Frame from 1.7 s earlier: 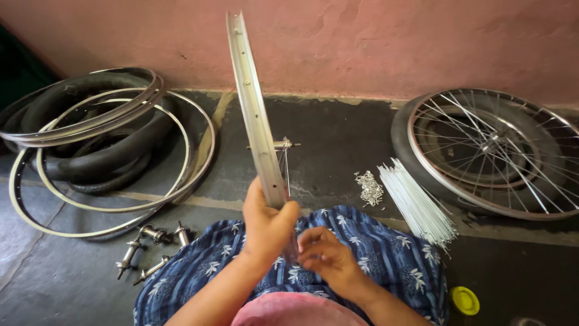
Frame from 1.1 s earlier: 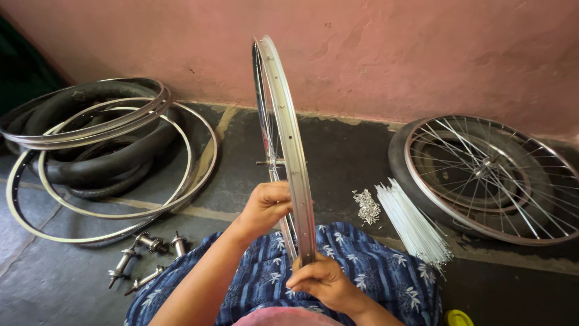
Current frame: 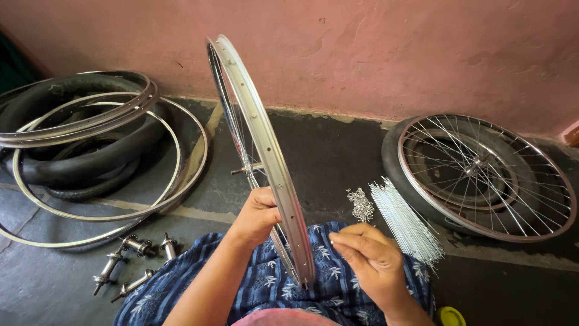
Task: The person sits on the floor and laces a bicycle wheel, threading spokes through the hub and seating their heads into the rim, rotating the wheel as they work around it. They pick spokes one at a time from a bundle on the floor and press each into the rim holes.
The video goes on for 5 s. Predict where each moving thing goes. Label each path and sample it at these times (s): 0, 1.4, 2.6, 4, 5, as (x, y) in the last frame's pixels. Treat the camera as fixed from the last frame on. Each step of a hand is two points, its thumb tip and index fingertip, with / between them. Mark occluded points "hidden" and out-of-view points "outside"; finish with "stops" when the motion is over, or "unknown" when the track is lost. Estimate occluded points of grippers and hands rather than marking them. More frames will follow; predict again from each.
left hand: (289, 214)/(295, 211) (293, 209)/(299, 207) (289, 212)/(296, 214) (288, 213)/(297, 219) (284, 185)/(283, 180)
right hand: (335, 248)/(332, 236) (297, 226)/(295, 217) (292, 269)/(296, 264) (291, 270)/(286, 264) (293, 266)/(282, 260)

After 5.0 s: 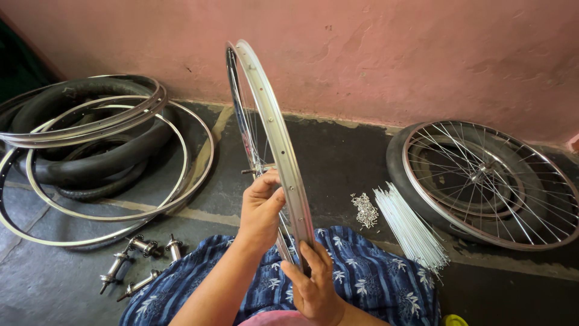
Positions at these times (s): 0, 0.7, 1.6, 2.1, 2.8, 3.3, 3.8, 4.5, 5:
partly laced silver bicycle wheel: (270, 168) (267, 169) (263, 169) (242, 166) (234, 160) (224, 161) (238, 170) (207, 171) (198, 168)
thin silver spoke: hidden hidden hidden hidden hidden hidden (386, 202) (324, 178) (307, 193)
left hand: (289, 189)/(289, 184) (286, 193)/(293, 189) (267, 192)/(282, 167) (256, 189)/(226, 137) (220, 257)/(190, 220) (184, 221)/(158, 163) (185, 268)/(165, 210) (125, 264)/(97, 197) (107, 270)/(81, 198)
right hand: (296, 270)/(286, 263) (306, 214)/(302, 206) (283, 199)/(284, 182) (322, 242)/(323, 219) (401, 242)/(407, 237) (409, 236)/(406, 236) (395, 216)/(390, 212) (360, 192)/(355, 189) (352, 198)/(342, 196)

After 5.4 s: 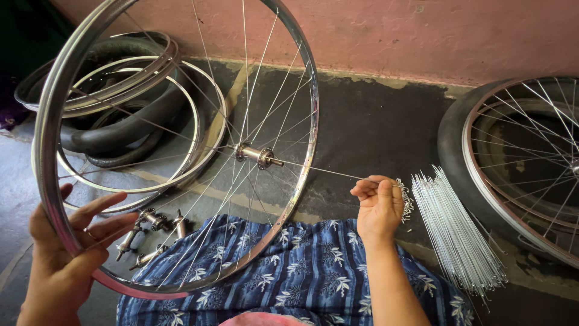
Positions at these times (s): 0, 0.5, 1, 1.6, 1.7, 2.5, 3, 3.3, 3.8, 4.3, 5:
partly laced silver bicycle wheel: (194, 145) (201, 146) (240, 145) (264, 143) (266, 143) (256, 139) (260, 140) (259, 140) (244, 143) (248, 141) (249, 139)
thin silver spoke: (326, 171) (305, 167) (278, 151) (285, 151) (282, 150) (224, 140) (226, 137) (229, 137) hidden hidden hidden
left hand: (102, 255)/(66, 186) (119, 259)/(80, 194) (176, 252)/(148, 198) (238, 139)/(247, 131) (232, 128)/(241, 126) (173, 125)/(165, 121) (205, 110)/(203, 103) (202, 112)/(217, 112) (154, 218)/(182, 200) (194, 240)/(199, 213) (199, 231)/(208, 201)
right hand: (387, 182)/(375, 179) (358, 180)/(344, 177) (312, 153)/(311, 147) (298, 157)/(318, 140) (299, 158)/(319, 139) (289, 154)/(300, 137) (291, 154)/(302, 138) (290, 154)/(300, 138) (281, 157)/(290, 135) (406, 212)/(404, 204) (385, 210)/(383, 208)

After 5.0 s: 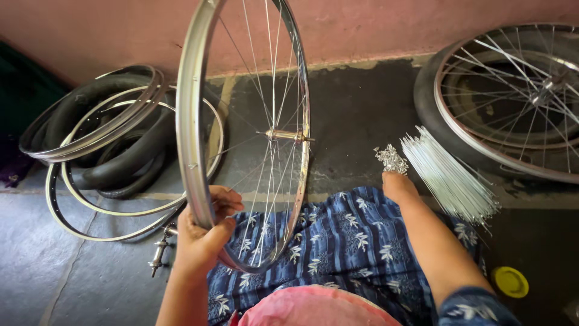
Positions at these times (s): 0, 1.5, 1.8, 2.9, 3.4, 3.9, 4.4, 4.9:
partly laced silver bicycle wheel: (253, 134) (290, 134) (279, 138) (273, 142) stops
left hand: (228, 223)/(229, 196) (319, 178)/(324, 175) (309, 173)/(317, 172) (312, 171)/(321, 164) (313, 172)/(322, 164) (310, 169)/(321, 166) (311, 170)/(321, 171) (307, 174)/(319, 172)
right hand: (384, 181)/(382, 180) (330, 265)/(329, 261) (331, 259)/(330, 255) (315, 187)/(309, 177) (320, 193)/(311, 183) (317, 193)/(307, 184) (333, 219)/(338, 198) (325, 232)/(335, 214)

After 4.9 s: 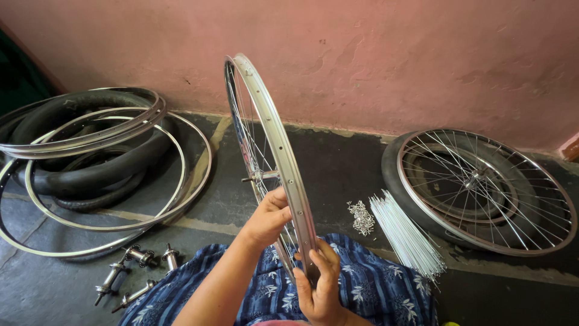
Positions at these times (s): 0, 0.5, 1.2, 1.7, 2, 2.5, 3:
left hand: (295, 209)/(304, 211) (294, 207)/(302, 208) (293, 206)/(300, 212) (296, 205)/(304, 209) (282, 202)/(299, 188) (308, 258)/(310, 238) (310, 265)/(311, 241)
right hand: (299, 271)/(313, 251) (297, 269)/(307, 250) (294, 270)/(303, 251) (295, 270)/(303, 252) (292, 265)/(300, 246) (323, 224)/(329, 212) (294, 124)/(273, 115)

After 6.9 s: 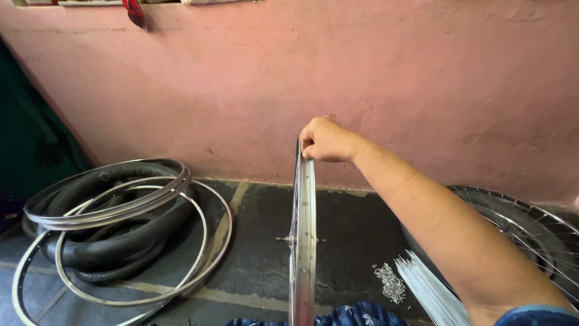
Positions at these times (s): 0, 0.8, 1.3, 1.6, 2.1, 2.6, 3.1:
partly laced silver bicycle wheel: (303, 239) (318, 242) (315, 241) (304, 238) (306, 242) (296, 236) (296, 237)
right hand: (307, 156)/(305, 154) (335, 155)/(326, 147) (330, 162)/(315, 153) (325, 144)/(302, 129) (322, 152)/(297, 134) (317, 195)/(311, 179) (310, 224)/(306, 204)

